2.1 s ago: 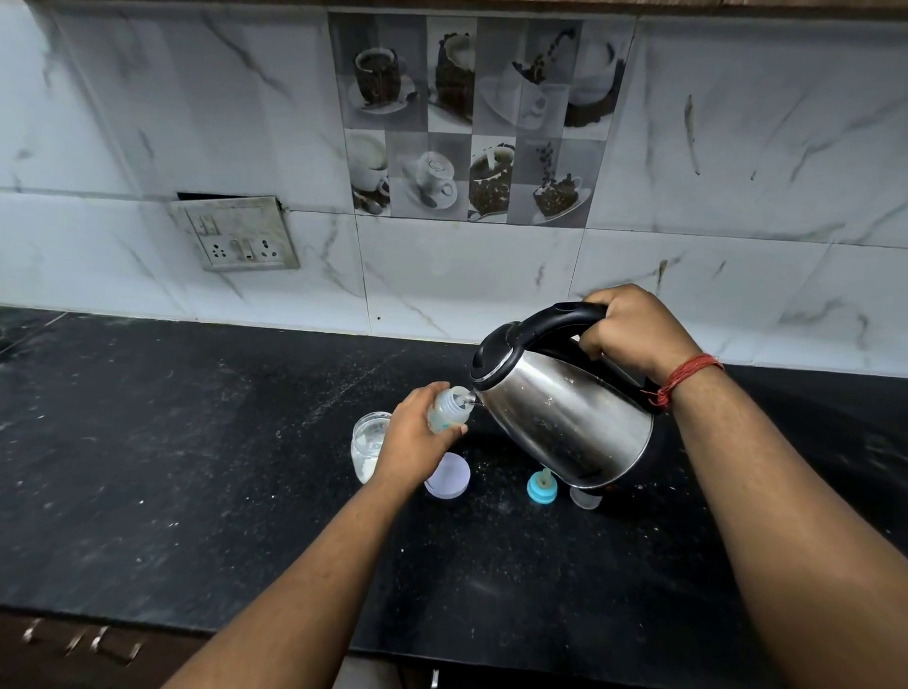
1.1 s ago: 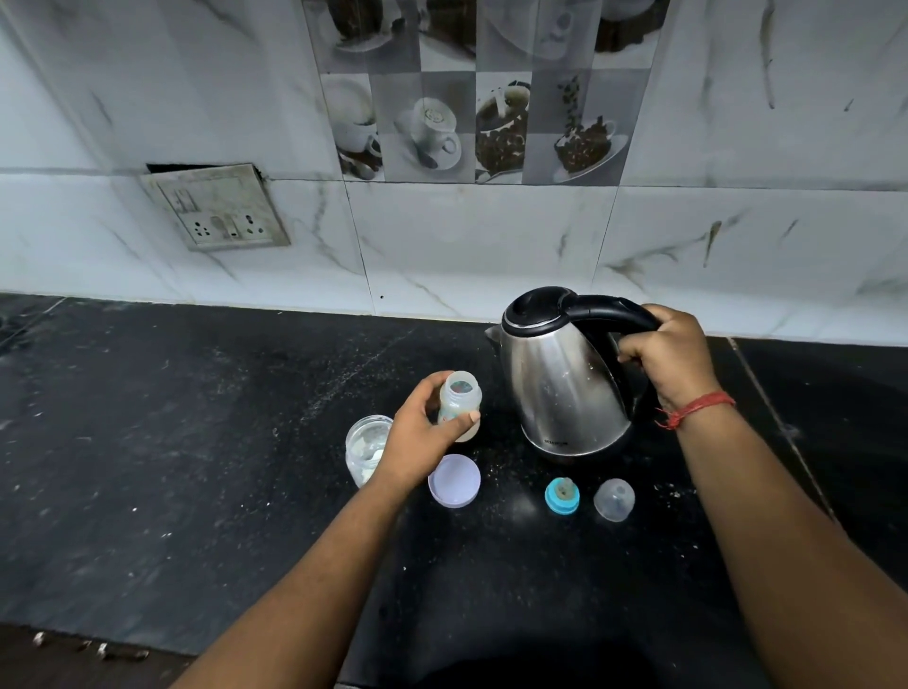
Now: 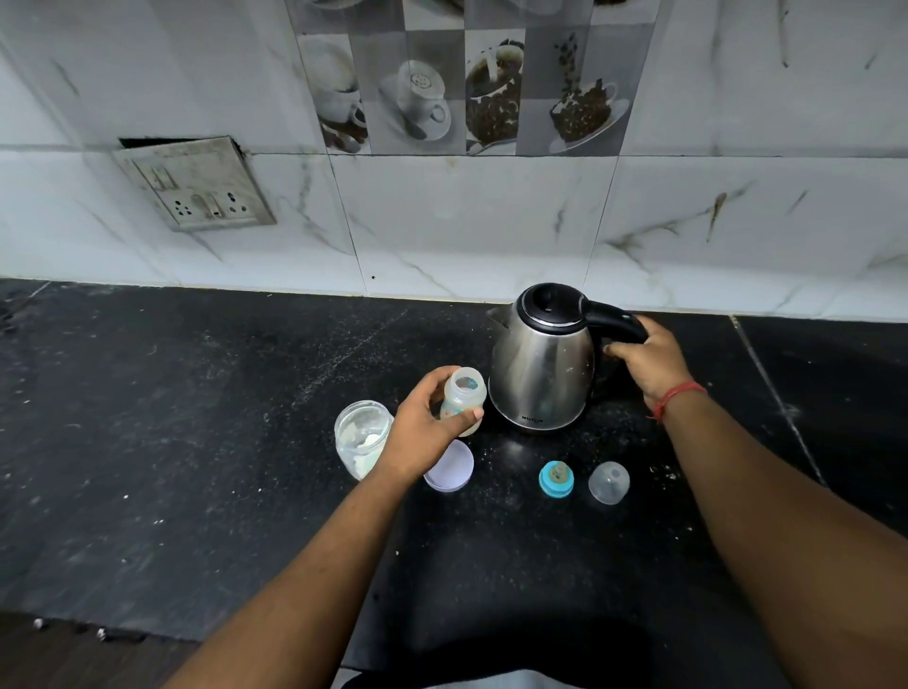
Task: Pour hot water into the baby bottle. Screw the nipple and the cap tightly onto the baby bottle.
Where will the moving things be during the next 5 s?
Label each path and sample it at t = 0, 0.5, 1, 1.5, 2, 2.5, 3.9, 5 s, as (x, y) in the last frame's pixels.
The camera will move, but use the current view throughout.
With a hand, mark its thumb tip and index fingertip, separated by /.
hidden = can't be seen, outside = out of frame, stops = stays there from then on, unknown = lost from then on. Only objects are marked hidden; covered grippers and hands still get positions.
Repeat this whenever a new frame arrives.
steel electric kettle with black handle: (543, 359) (562, 372) stops
clear baby bottle: (463, 401) (476, 417) (476, 442) (467, 442) (484, 429) (489, 425) (492, 410) (498, 407)
bottle nipple with blue screw ring: (556, 477) (556, 477) (556, 477) (541, 444) (501, 396) (504, 395) (503, 377) (512, 371)
left hand: (478, 414)/(465, 375) (493, 433)/(480, 392) (492, 459)/(483, 417) (484, 459)/(472, 416) (501, 444)/(492, 397) (510, 432)/(502, 386) (505, 420)/(500, 371) (516, 413)/(508, 362)
right hand: (606, 353)/(604, 324) (637, 376)/(663, 353) (548, 486)/(554, 434) (529, 460)/(541, 429) (495, 424)/(506, 351) (511, 423)/(504, 337) (482, 402)/(519, 367) (505, 391)/(517, 348)

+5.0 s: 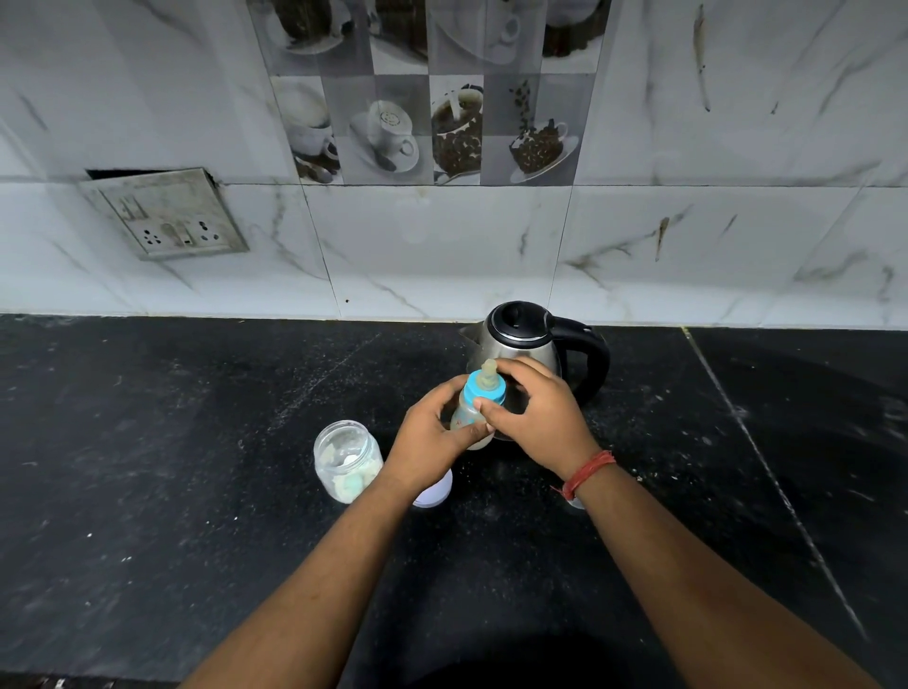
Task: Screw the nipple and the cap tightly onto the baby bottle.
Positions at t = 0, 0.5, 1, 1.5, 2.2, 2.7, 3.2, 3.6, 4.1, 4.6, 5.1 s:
clear baby bottle: (474, 419) (476, 419) (474, 423) (474, 431) (474, 419) (479, 420) (481, 424) (482, 410) (489, 420) (479, 424) (471, 455)
bottle nipple with blue screw ring: (485, 384) (486, 384) (482, 386) (480, 392) (481, 379) (480, 369) (484, 367) (486, 363) (495, 372) (486, 384) (482, 422)
left hand: (491, 424)/(481, 376) (493, 423)/(487, 376) (492, 425)/(482, 380) (487, 431)/(481, 387) (490, 418)/(483, 370) (489, 410)/(487, 370) (491, 406)/(494, 377) (497, 399)/(490, 363) (502, 414)/(499, 375) (494, 419)/(492, 383) (494, 457)/(476, 415)
right hand: (479, 403)/(489, 362) (474, 407)/(486, 372) (482, 416)/(483, 354) (477, 412)/(471, 375) (465, 396)/(476, 362) (470, 382)/(470, 358) (482, 374)/(468, 361) (480, 369)/(476, 350) (479, 381)/(475, 362) (474, 392)/(489, 369) (559, 468)/(572, 444)

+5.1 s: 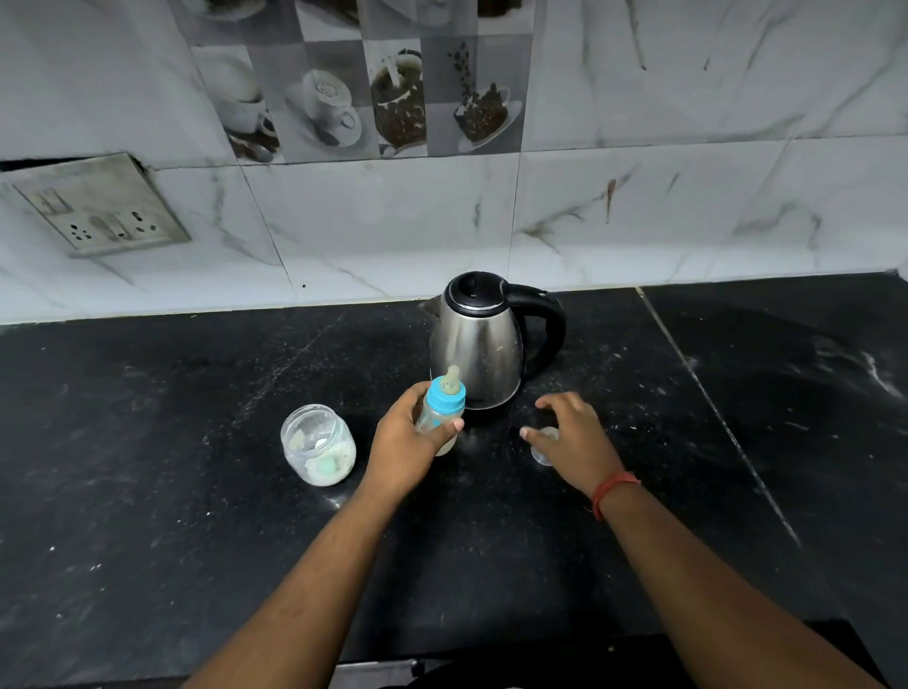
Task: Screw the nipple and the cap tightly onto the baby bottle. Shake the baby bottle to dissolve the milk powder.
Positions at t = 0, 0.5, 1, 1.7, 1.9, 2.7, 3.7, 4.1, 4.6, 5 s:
clear baby bottle: (438, 425) (448, 442) (440, 439) (446, 422) (449, 425) (466, 408) (512, 362) (558, 314) (546, 320) (513, 346)
bottle nipple with blue screw ring: (447, 392) (459, 410) (450, 406) (453, 383) (453, 381) (468, 359) (532, 311) (610, 286) (594, 282) (553, 303)
clear plastic bottle cap: (545, 446) (546, 436) (472, 369) (458, 367) (456, 364) (469, 339) (540, 288) (635, 277) (616, 269) (571, 286)
left hand: (461, 424)/(441, 386) (472, 443)/(455, 402) (463, 438)/(447, 399) (468, 413)/(456, 375) (468, 411)/(456, 380) (477, 385)/(477, 366) (461, 345)/(431, 287) (448, 332)/(419, 279) stops
right hand: (525, 429)/(536, 405) (545, 448)/(544, 418) (475, 373)/(475, 341) (450, 384)/(450, 337) (456, 382)/(451, 326) (453, 410)/(470, 308) (511, 352)/(557, 263) (552, 311)/(630, 265) (548, 304)/(625, 252) (514, 328)/(577, 265)

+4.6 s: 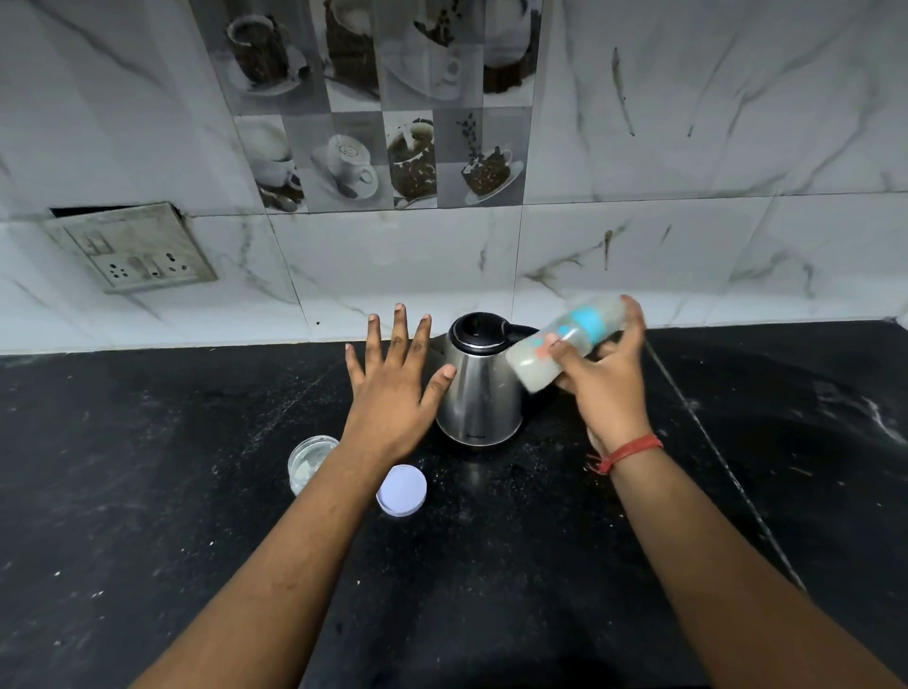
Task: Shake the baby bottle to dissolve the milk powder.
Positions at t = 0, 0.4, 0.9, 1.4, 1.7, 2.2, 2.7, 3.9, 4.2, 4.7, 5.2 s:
clear baby bottle: (543, 358) (512, 382) (525, 363) (541, 342) (537, 347) (536, 344) (524, 365) (518, 354) (513, 366) (485, 403) (491, 376)
bottle nipple with blue screw ring: (587, 324) (549, 343) (571, 335) (589, 319) (584, 317) (577, 310) (555, 321) (554, 315) (549, 325) (498, 353) (525, 337)
clear plastic bottle cap: (607, 313) (566, 327) (590, 324) (610, 309) (604, 305) (596, 297) (569, 303) (569, 297) (563, 310) (503, 333) (543, 320)
left hand: (448, 365)/(424, 315) (453, 365)/(430, 315) (452, 364)/(428, 316) (450, 359)/(426, 310) (450, 357)/(426, 307) (448, 352)/(425, 303) (447, 352)/(424, 302) (444, 354)/(422, 305) (445, 353)/(424, 304) (445, 347)/(422, 298) (449, 342)/(424, 292)
right hand: (545, 344)/(616, 297) (513, 366)/(572, 308) (526, 349)/(591, 306) (540, 333)/(609, 293) (533, 332)/(604, 285) (536, 328)/(596, 283) (525, 346)/(577, 285) (523, 335)/(579, 278) (518, 349)/(575, 293) (480, 381)/(511, 308) (498, 359)/(547, 298)

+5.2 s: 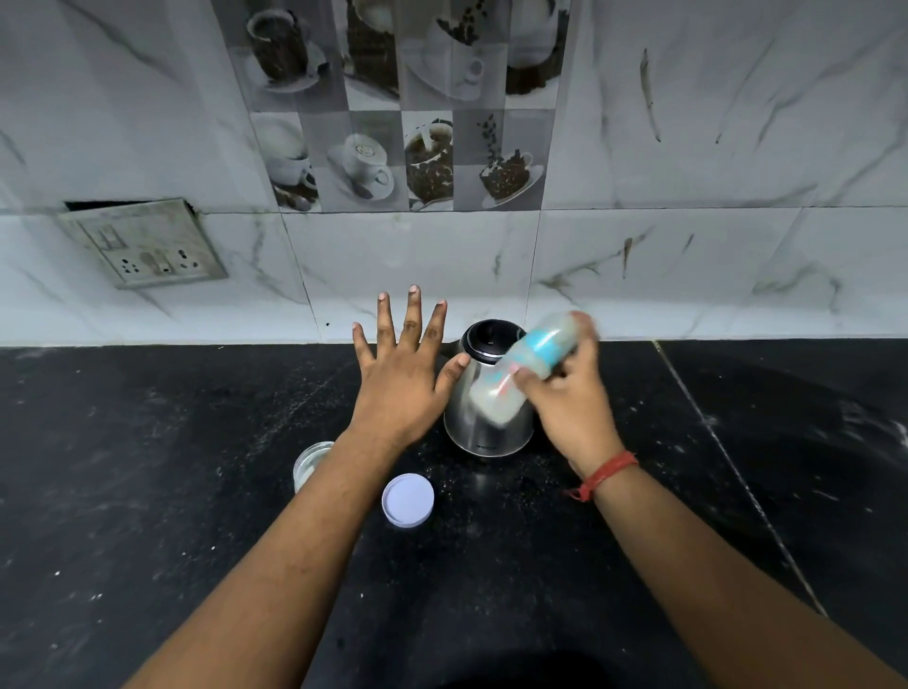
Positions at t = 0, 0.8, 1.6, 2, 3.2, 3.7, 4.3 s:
clear baby bottle: (506, 388) (533, 351) (547, 343) (512, 386) (530, 384) (512, 394) (505, 406)
bottle nipple with blue screw ring: (543, 348) (581, 326) (597, 316) (536, 338) (557, 339) (540, 349) (527, 358)
clear plastic bottle cap: (562, 331) (603, 314) (619, 304) (547, 316) (569, 319) (555, 330) (538, 338)
right hand: (514, 371)/(567, 309) (536, 341)/(600, 289) (552, 337)/(617, 286) (517, 361)/(561, 290) (533, 364)/(577, 293) (522, 373)/(563, 306) (511, 376)/(550, 315)

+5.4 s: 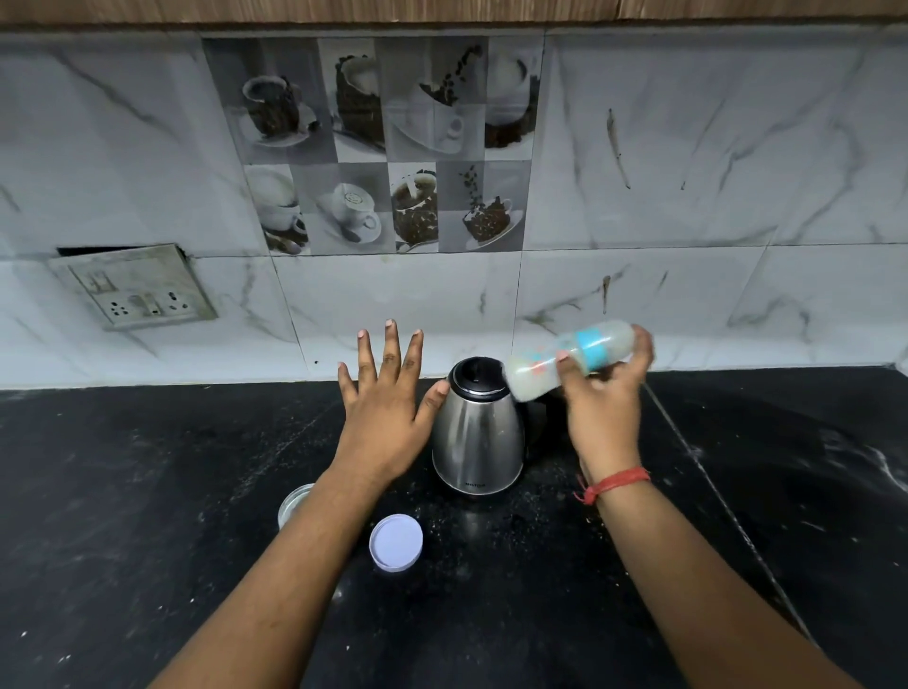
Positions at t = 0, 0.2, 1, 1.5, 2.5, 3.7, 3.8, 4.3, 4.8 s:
clear baby bottle: (542, 369) (532, 383) (512, 423) (523, 400) (522, 407) (532, 384) (533, 382) (541, 383) (513, 438)
bottle nipple with blue screw ring: (593, 348) (571, 345) (534, 375) (560, 365) (556, 367) (572, 346) (581, 358) (585, 352) (534, 389)
clear plastic bottle cap: (616, 340) (589, 331) (545, 355) (578, 352) (570, 351) (591, 331) (604, 349) (605, 339) (543, 369)
right hand: (551, 360)/(608, 315) (549, 360)/(599, 310) (520, 394)/(550, 332) (538, 380)/(580, 328) (538, 384)/(576, 332) (558, 356)/(606, 316) (549, 364)/(601, 324) (564, 360)/(611, 327) (521, 403)/(545, 350)

